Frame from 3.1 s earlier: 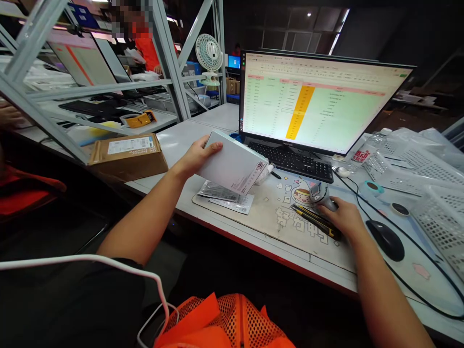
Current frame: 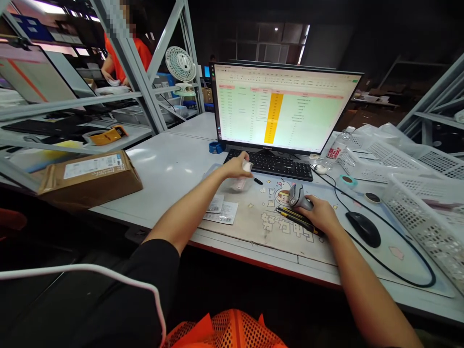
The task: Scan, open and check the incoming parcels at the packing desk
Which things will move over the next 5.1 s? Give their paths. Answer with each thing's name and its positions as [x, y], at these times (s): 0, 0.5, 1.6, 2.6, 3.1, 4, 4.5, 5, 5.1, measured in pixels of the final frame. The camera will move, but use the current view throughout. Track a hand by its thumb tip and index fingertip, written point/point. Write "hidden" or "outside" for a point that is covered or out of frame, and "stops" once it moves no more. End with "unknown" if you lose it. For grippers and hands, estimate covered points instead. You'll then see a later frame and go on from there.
bubble-wrapped white tube: [244, 175] [241, 184] [226, 191] [215, 173] stops
grey barcode scanner: [299, 199] [304, 208] stops
left hand: [251, 176]/[249, 162] [244, 176]/[244, 167] [230, 173]/[228, 171] [222, 159]/[218, 152] [295, 171]/[297, 170] [290, 176]/[293, 176] stops
right hand: [297, 207]/[303, 199] [312, 196]/[314, 193] [335, 182]/[335, 178] [352, 220]/[357, 215] [355, 220]/[355, 213] stops

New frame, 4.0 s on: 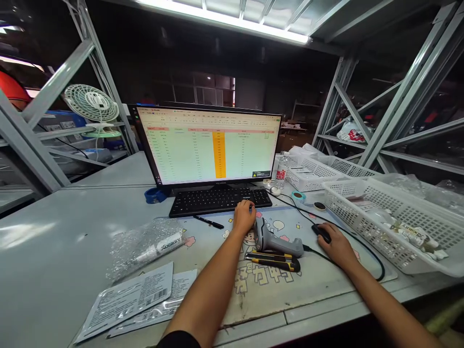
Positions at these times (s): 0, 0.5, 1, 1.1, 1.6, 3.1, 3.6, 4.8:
left hand: [252, 207]/[254, 207] [251, 207]/[254, 207] [252, 207]/[255, 208] [252, 207]/[255, 208] [251, 207]/[254, 208] [251, 208]/[253, 207] [257, 211]/[255, 201] [182, 213]/[176, 208]

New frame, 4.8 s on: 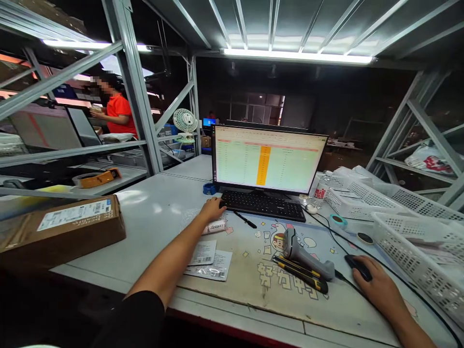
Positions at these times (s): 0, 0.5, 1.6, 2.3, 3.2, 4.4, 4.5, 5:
left hand: [226, 206]/[223, 201] [227, 212]/[228, 204] [241, 212]/[237, 201] [243, 213]/[239, 204] [244, 214]/[242, 205] [244, 213]/[241, 203] [244, 212]/[241, 203] [254, 198]/[254, 190]

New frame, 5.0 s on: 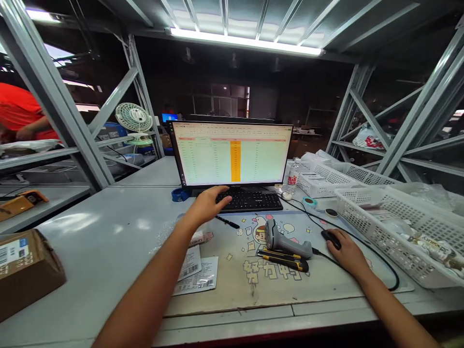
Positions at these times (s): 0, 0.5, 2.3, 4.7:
pair of flat foil sachets: [196, 271] [196, 271] [237, 253] hidden
taped brown cardboard parcel: [28, 271] [28, 271] hidden [63, 281]
left hand: [230, 198]/[229, 190] [156, 287]/[149, 267] [231, 267]/[230, 260] [60, 321]/[29, 313]
right hand: [329, 240]/[327, 232] [275, 227]/[271, 218] [362, 242]/[350, 207] [330, 243]/[333, 229]

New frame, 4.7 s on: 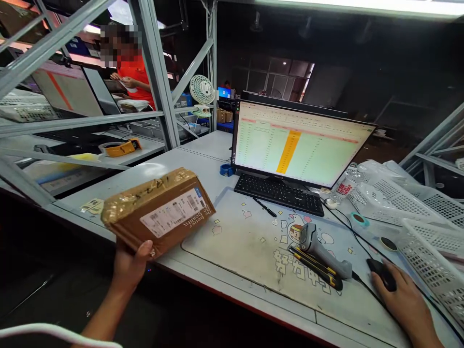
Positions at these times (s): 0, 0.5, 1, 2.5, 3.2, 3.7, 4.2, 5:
grey barcode scanner: [321, 251] [321, 251] [321, 251] [320, 247] [331, 233] hidden hidden [339, 248]
taped brown cardboard parcel: [160, 213] [196, 227] hidden [242, 220] [234, 223] [235, 226] [236, 226] [239, 222]
yellow and black utility knife: [317, 266] [317, 266] [317, 266] [317, 266] [317, 266] [317, 266] [317, 266] [303, 252]
left hand: [152, 235]/[136, 221] [186, 249]/[175, 244] unknown
right hand: [373, 272]/[381, 259] [371, 272]/[375, 261] [370, 272]/[373, 259] [325, 259]/[320, 248] [325, 216]/[328, 209] [297, 210]/[301, 205] [291, 209]/[295, 202] [307, 259]/[300, 249]

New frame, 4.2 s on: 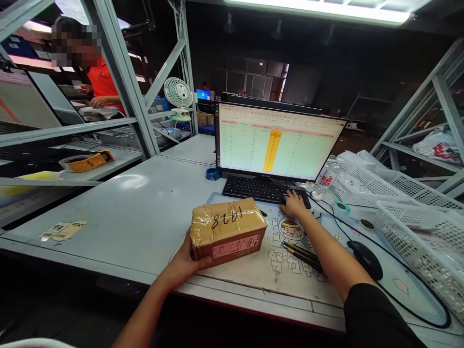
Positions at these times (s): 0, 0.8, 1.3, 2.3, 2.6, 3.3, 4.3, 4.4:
taped brown cardboard parcel: [228, 231] [230, 227] [228, 231] [225, 233] [230, 233] [233, 239] [225, 249] [232, 245]
yellow and black utility knife: [303, 254] [295, 247] [275, 219] [299, 240] [296, 236] [281, 244] [260, 232] [291, 236]
left hand: [211, 257]/[201, 224] [214, 255]/[209, 220] [210, 256]/[212, 235] [240, 319]/[209, 272] [205, 255]/[192, 228] [215, 257]/[211, 218] [217, 262]/[214, 216] [216, 262]/[214, 216]
right hand: [281, 207]/[284, 199] [299, 253]/[293, 244] [265, 213]/[257, 208] [291, 238]/[286, 220] [287, 235]/[282, 217] [271, 241]/[265, 220] [233, 231]/[229, 227] [260, 233]/[250, 228]

